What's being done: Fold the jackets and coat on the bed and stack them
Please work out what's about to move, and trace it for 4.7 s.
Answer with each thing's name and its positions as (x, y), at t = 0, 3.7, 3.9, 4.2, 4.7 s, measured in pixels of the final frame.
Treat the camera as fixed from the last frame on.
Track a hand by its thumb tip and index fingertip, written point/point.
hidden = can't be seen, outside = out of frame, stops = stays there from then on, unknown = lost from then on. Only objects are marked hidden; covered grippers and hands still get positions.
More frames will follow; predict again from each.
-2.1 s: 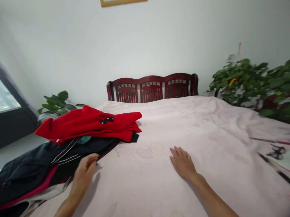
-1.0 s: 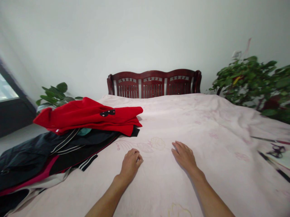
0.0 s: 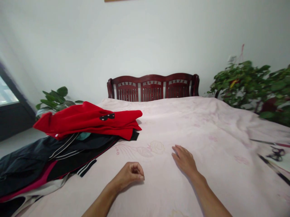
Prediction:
red child's coat: (88, 121) (155, 128) (154, 133) (154, 132) (156, 123)
left hand: (145, 179)/(142, 176) (142, 120)/(142, 115) (135, 135)/(137, 127) (134, 139)/(136, 129) (130, 112)/(131, 113)
right hand: (174, 153)/(172, 148) (197, 111)/(195, 111) (185, 136)/(186, 140) (170, 141)/(165, 140) (191, 119)/(190, 120)

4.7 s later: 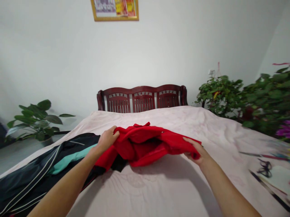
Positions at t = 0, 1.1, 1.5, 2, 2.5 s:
red child's coat: (147, 143) (150, 159) (150, 164) stops
left hand: (118, 133)/(119, 134) (114, 165)/(114, 164) (96, 198)/(99, 190) (109, 161)/(106, 156) (111, 154)/(109, 146)
right hand: (182, 139)/(181, 138) (200, 170)/(192, 155) (217, 190)/(201, 177) (160, 209)/(149, 189) (143, 203)/(140, 196)

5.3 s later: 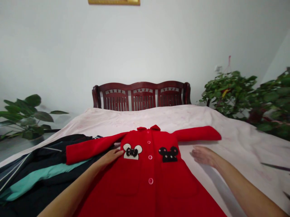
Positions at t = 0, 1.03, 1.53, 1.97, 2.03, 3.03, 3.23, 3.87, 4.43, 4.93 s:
red child's coat: (150, 172) (150, 172) (152, 168) (153, 170) (153, 172) (154, 182) stops
left hand: (124, 149)/(124, 152) (120, 155)/(119, 158) (118, 136)/(124, 136) unknown
right hand: (193, 144)/(195, 144) (189, 158)/(193, 165) (173, 136)/(177, 137) (172, 138)/(175, 136) (170, 142)/(172, 138) (173, 194)/(174, 177) (176, 201)/(177, 181) (180, 207)/(181, 187) (182, 208)/(182, 188) (182, 209)/(183, 187)

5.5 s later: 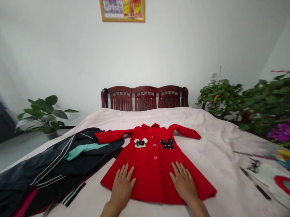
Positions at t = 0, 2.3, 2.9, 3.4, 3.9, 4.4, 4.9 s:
left hand: (132, 178)/(133, 167) (151, 143)/(150, 139) (145, 139)/(144, 135) unknown
right hand: (172, 173)/(173, 163) (193, 128)/(197, 127) (160, 139)/(158, 135) (160, 138)/(159, 134) (161, 136)/(160, 135) (166, 134)/(166, 131) (166, 135)/(164, 130)

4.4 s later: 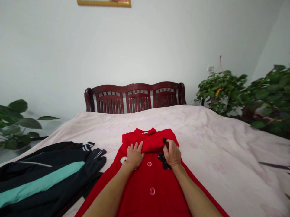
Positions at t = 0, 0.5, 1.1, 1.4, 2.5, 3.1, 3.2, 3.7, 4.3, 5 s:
left hand: (142, 152)/(141, 141) (141, 153)/(139, 140) (142, 153)/(142, 142) (142, 153)/(142, 143) (120, 214)/(122, 192) outside outside outside outside outside
right hand: (165, 144)/(165, 140) (165, 146)/(162, 138) (159, 142)/(157, 134) (157, 152)/(157, 142) (169, 199)/(172, 181) outside/(179, 206) outside/(182, 216) outside outside outside

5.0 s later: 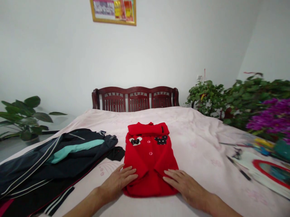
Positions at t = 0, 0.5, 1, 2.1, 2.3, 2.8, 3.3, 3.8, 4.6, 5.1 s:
red child's coat: (150, 159) (152, 138) (152, 152) (150, 164) (152, 152) (152, 163) (154, 155) stops
left hand: (123, 187)/(138, 178) (125, 146)/(131, 137) (132, 136)/(134, 135) unknown
right hand: (183, 191)/(163, 180) (187, 144)/(176, 137) (179, 143)/(170, 134) (164, 137)/(166, 137) (169, 129)/(169, 127) (184, 171)/(178, 167) (169, 173)/(165, 165) (164, 181)/(163, 176) (175, 173)/(175, 170) (160, 172)/(156, 172)

